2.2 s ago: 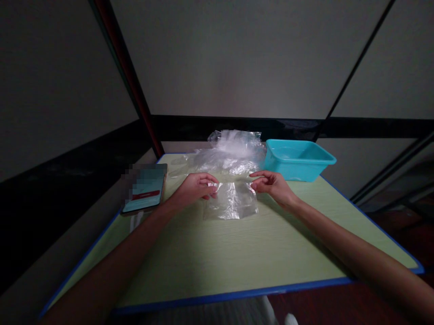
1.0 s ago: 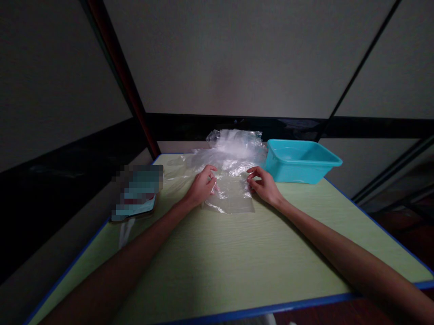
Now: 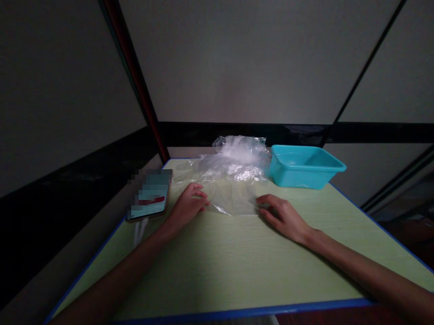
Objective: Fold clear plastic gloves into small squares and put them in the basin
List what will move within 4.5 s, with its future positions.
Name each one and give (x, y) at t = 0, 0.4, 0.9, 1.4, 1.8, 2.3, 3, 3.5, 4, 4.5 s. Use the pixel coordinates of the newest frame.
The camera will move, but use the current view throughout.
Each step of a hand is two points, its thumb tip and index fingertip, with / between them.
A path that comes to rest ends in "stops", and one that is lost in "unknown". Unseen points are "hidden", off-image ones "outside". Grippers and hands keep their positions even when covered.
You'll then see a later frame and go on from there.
clear plastic glove: (233, 196) (233, 197) (236, 218) (237, 216) (237, 216) (236, 216) (236, 216) (236, 217) (236, 213) (234, 209)
left hand: (208, 197)/(203, 189) (213, 206)/(206, 196) (213, 229)/(209, 213) (213, 195)/(213, 197) (216, 195)/(215, 201) (216, 199)/(219, 201) (220, 198)/(218, 196) (217, 197)/(218, 191) (218, 193)/(218, 185) (218, 187)/(216, 178)
right hand: (263, 210)/(256, 204) (265, 225)/(255, 215) (279, 255)/(262, 238) (256, 190)/(259, 197) (258, 191)/(263, 200) (256, 198)/(260, 202) (253, 199)/(256, 197) (254, 198)/(254, 195) (253, 194)/(256, 191) (256, 195)/(257, 187)

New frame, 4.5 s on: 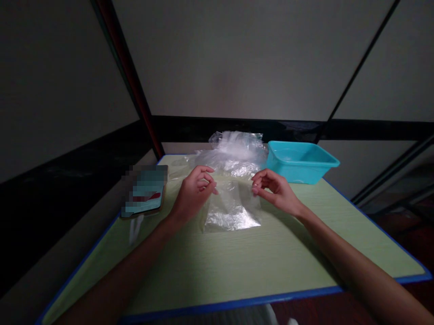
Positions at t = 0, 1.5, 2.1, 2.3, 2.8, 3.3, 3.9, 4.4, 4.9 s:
clear plastic glove: (232, 205) (237, 247) (242, 233) (239, 221) (232, 212) stops
left hand: (215, 183)/(213, 174) outside (212, 240)/(217, 243) (213, 215)/(214, 219) (214, 196)/(213, 198) (215, 198)/(214, 200) (216, 197)/(214, 198) (212, 211)/(215, 200) (218, 265)/(221, 227)
right hand: (254, 191)/(255, 183) (310, 310)/(293, 308) (285, 231)/(282, 233) (275, 208)/(275, 211) (252, 188)/(255, 191) (254, 196)/(255, 191) (260, 223)/(261, 204) (254, 245)/(246, 214) (254, 280)/(240, 232)

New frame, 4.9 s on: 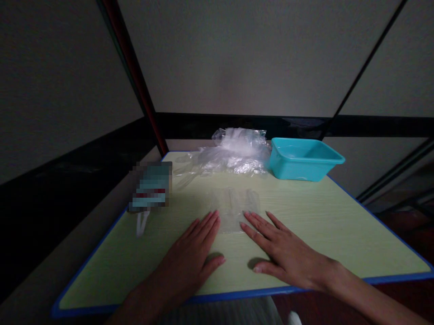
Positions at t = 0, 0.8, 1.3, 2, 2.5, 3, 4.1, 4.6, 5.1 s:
clear plastic glove: (235, 210) (233, 210) (233, 209) (233, 210) (233, 203) (233, 203) (234, 202) stops
left hand: (221, 258)/(223, 222) (212, 257)/(218, 223) (232, 217)/(231, 196) (233, 213)/(231, 194) (231, 204)/(230, 188) (217, 191)/(223, 184) (218, 212)/(216, 216) (220, 213)/(216, 215) (224, 215)/(224, 210)

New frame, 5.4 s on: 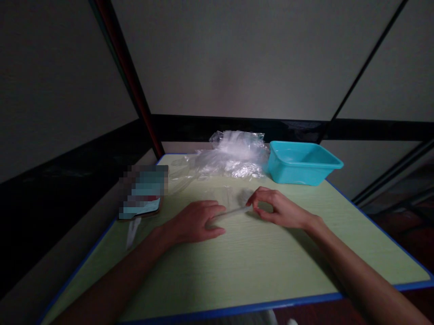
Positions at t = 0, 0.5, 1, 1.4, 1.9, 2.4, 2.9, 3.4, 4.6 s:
clear plastic glove: (233, 203) (232, 196) (236, 199) (239, 213) (244, 231) (236, 220) stops
left hand: (222, 232)/(225, 219) (214, 206)/(213, 212) (211, 195)/(209, 201) (211, 195)/(208, 204) (217, 197)/(212, 204) (220, 200)/(215, 205) (212, 195)/(209, 195) (221, 204)/(225, 188) (206, 200)/(208, 189)
right hand: (258, 211)/(255, 214) (258, 199)/(257, 202) (262, 191)/(264, 194) (271, 191)/(273, 193) (274, 192)/(278, 192) (252, 196)/(256, 197) (252, 193)/(256, 192) (239, 209)/(232, 193) (252, 204)/(245, 190)

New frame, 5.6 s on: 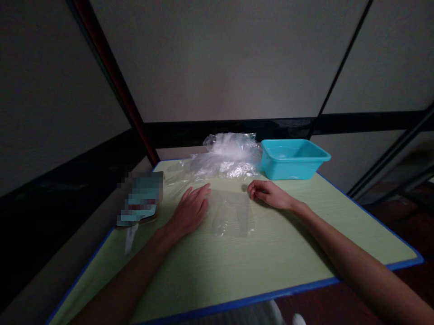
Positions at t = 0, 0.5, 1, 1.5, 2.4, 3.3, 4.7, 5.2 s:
clear plastic glove: (230, 213) (227, 211) (229, 218) (229, 221) (231, 221) (232, 221) (233, 214) (234, 213)
left hand: (206, 199)/(211, 187) (203, 194)/(206, 185) (202, 193)/(206, 187) (202, 193)/(206, 187) (204, 194)/(206, 189) (243, 221)/(234, 197) (201, 187)/(209, 188) (210, 192)/(215, 195)
right hand: (257, 195)/(248, 194) (260, 196)/(245, 198) (266, 208)/(263, 219) (249, 215)/(237, 192) (263, 244)/(239, 194) (231, 212)/(230, 194) (247, 200)/(245, 203) (263, 221)/(264, 227)

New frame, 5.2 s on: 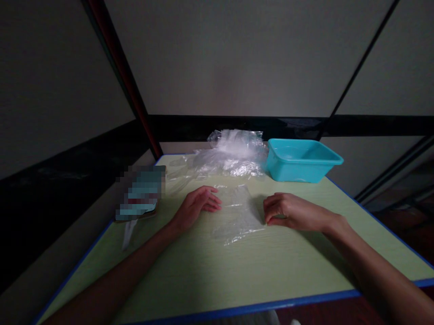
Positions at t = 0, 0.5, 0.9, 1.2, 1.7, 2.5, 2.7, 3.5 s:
right hand: (266, 224)/(267, 230) (264, 229)/(272, 235) (265, 228)/(274, 235) (264, 226)/(270, 232) (266, 222)/(263, 227) (267, 226)/(264, 231) (268, 225)/(269, 232) (261, 223)/(250, 218)

